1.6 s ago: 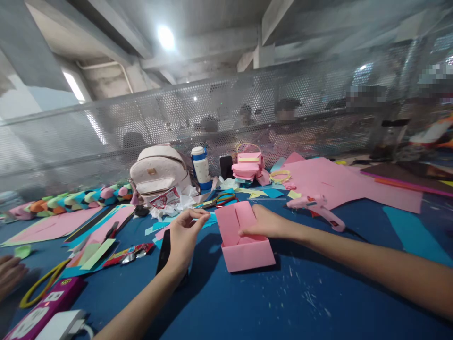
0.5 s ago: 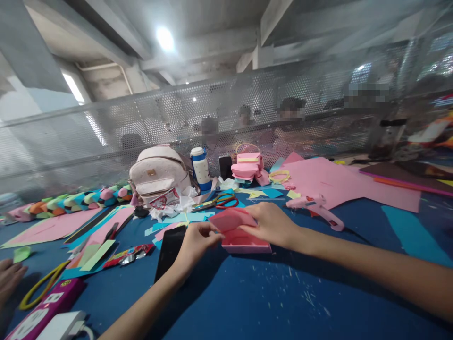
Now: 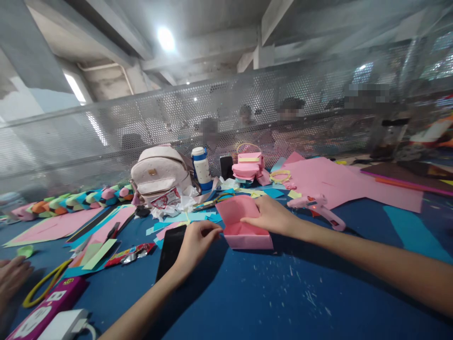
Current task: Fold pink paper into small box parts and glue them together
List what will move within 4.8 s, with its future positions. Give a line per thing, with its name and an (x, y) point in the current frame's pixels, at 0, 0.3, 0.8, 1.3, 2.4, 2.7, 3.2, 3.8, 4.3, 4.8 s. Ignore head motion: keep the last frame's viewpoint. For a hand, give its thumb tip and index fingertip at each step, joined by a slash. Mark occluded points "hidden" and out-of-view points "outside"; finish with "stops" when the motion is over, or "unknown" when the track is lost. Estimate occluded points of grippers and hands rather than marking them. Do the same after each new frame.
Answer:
folded pink paper box: (243, 225) (246, 217) (247, 210) (245, 216) (245, 223) stops
left hand: (222, 230)/(224, 236) (229, 234)/(224, 238) (230, 231)/(223, 239) (224, 229)/(223, 230) (234, 242)/(226, 236) (230, 236)/(226, 239) (233, 242)/(227, 236) (226, 232)/(231, 234) stops
right hand: (243, 219)/(249, 218) (244, 210)/(250, 209) (244, 206)/(246, 202) (242, 211)/(244, 204) (241, 219)/(234, 202) (241, 220)/(235, 204) (242, 220)/(237, 205) (242, 220)/(236, 201) (242, 220)/(237, 206) (241, 221)/(238, 207)

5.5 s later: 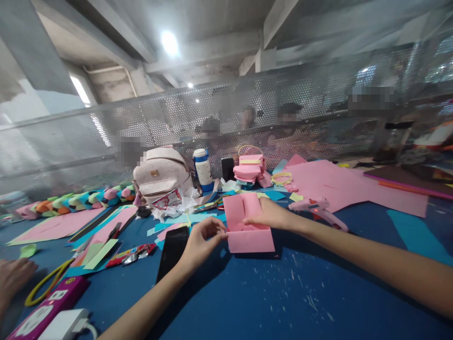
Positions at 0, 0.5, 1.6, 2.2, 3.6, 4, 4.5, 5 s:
folded pink paper box: (248, 225) (248, 225) (248, 225) (248, 226) (248, 227) (249, 228) (248, 228) (272, 227)
left hand: (230, 233)/(225, 231) (230, 233)/(225, 232) (228, 233)/(227, 231) (232, 237)/(228, 234) (226, 229)/(229, 230) (226, 230)/(225, 227) (217, 220)/(225, 221) (220, 240)/(224, 239)
right hand: (243, 221)/(239, 209) (243, 222)/(241, 212) (244, 221)/(239, 204) (243, 222)/(238, 205) (243, 222)/(241, 206) (244, 222)/(243, 207) (245, 222)/(243, 211) (266, 219)/(274, 216)

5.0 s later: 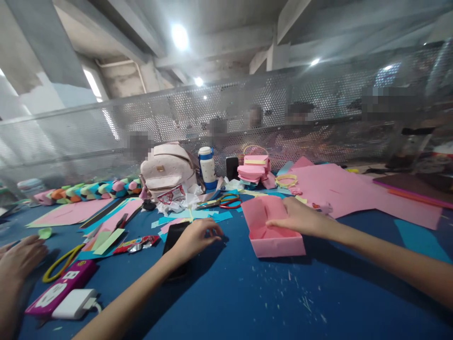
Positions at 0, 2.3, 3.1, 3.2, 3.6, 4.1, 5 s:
folded pink paper box: (273, 229) (266, 251) (215, 285) (215, 287) (240, 295) (243, 297) (236, 282)
left hand: (221, 237)/(225, 237) (194, 287)/(202, 271) (224, 283)/(215, 269) (237, 264)/(223, 249) (235, 249)/(235, 256) (222, 309)/(230, 298) (214, 284)/(219, 291)
right hand: (267, 220)/(276, 217) (260, 242)/(264, 232) (241, 235)/(229, 228) (237, 252)/(232, 256) (260, 289)/(266, 296) (259, 288)/(252, 288) (255, 276)/(254, 283)

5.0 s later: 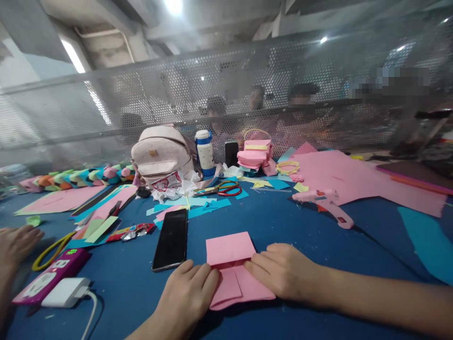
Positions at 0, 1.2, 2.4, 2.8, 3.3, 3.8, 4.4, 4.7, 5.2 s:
folded pink paper box: (235, 271) (235, 261) (238, 257) (229, 228) (230, 229) stops
left hand: (212, 274)/(218, 280) (226, 263)/(229, 256) (218, 272)/(225, 273) (217, 232)/(221, 229) (213, 227)/(213, 204) (224, 240)/(231, 229) (227, 243)/(236, 239) (230, 243)/(234, 242) (230, 243)/(230, 246)
right hand: (256, 265)/(254, 272) (243, 261)/(229, 254) (262, 261)/(254, 261) (244, 225)/(243, 227) (242, 221)/(240, 202) (239, 237)/(235, 234) (239, 240)/(237, 241) (236, 241)/(237, 242) (241, 240)/(242, 238)

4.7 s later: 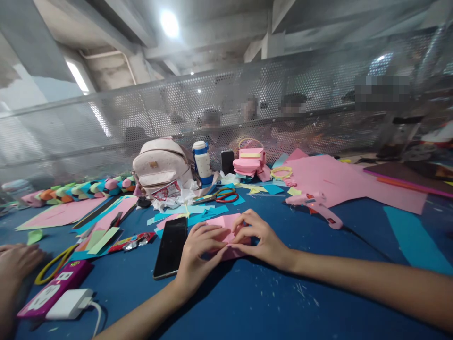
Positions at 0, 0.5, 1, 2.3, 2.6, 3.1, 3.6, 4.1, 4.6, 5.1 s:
folded pink paper box: (226, 236) (226, 236) (226, 236) (224, 237) (225, 237) (226, 236) (226, 243) (239, 242) (238, 249) (236, 255)
left hand: (226, 247)/(229, 246) (226, 247)/(226, 250) (213, 251)/(213, 256) (215, 249)/(212, 259) (213, 250)/(210, 260) (210, 246)/(210, 236) (219, 252)/(209, 217) (220, 264)/(213, 214) (223, 250)/(221, 222) (227, 254)/(221, 217)
right hand: (232, 244)/(232, 245) (236, 243)/(237, 241) (243, 243)/(242, 241) (243, 242)/(243, 242) (243, 241)/(245, 241) (245, 234)/(246, 235) (240, 229)/(236, 218) (239, 270)/(227, 216) (238, 244)/(229, 233) (240, 238)/(228, 227)

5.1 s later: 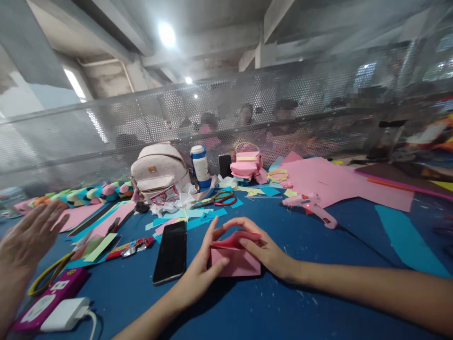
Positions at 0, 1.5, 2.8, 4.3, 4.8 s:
folded pink paper box: (235, 256) (240, 257) (242, 255) (244, 254) (244, 246)
left hand: (226, 256)/(220, 220) (224, 255)/(232, 229) (231, 257)/(236, 247) unknown
right hand: (239, 239)/(227, 229) (240, 243)/(228, 229) (253, 252)/(255, 244) (255, 259)/(261, 249) (253, 239)/(255, 239)

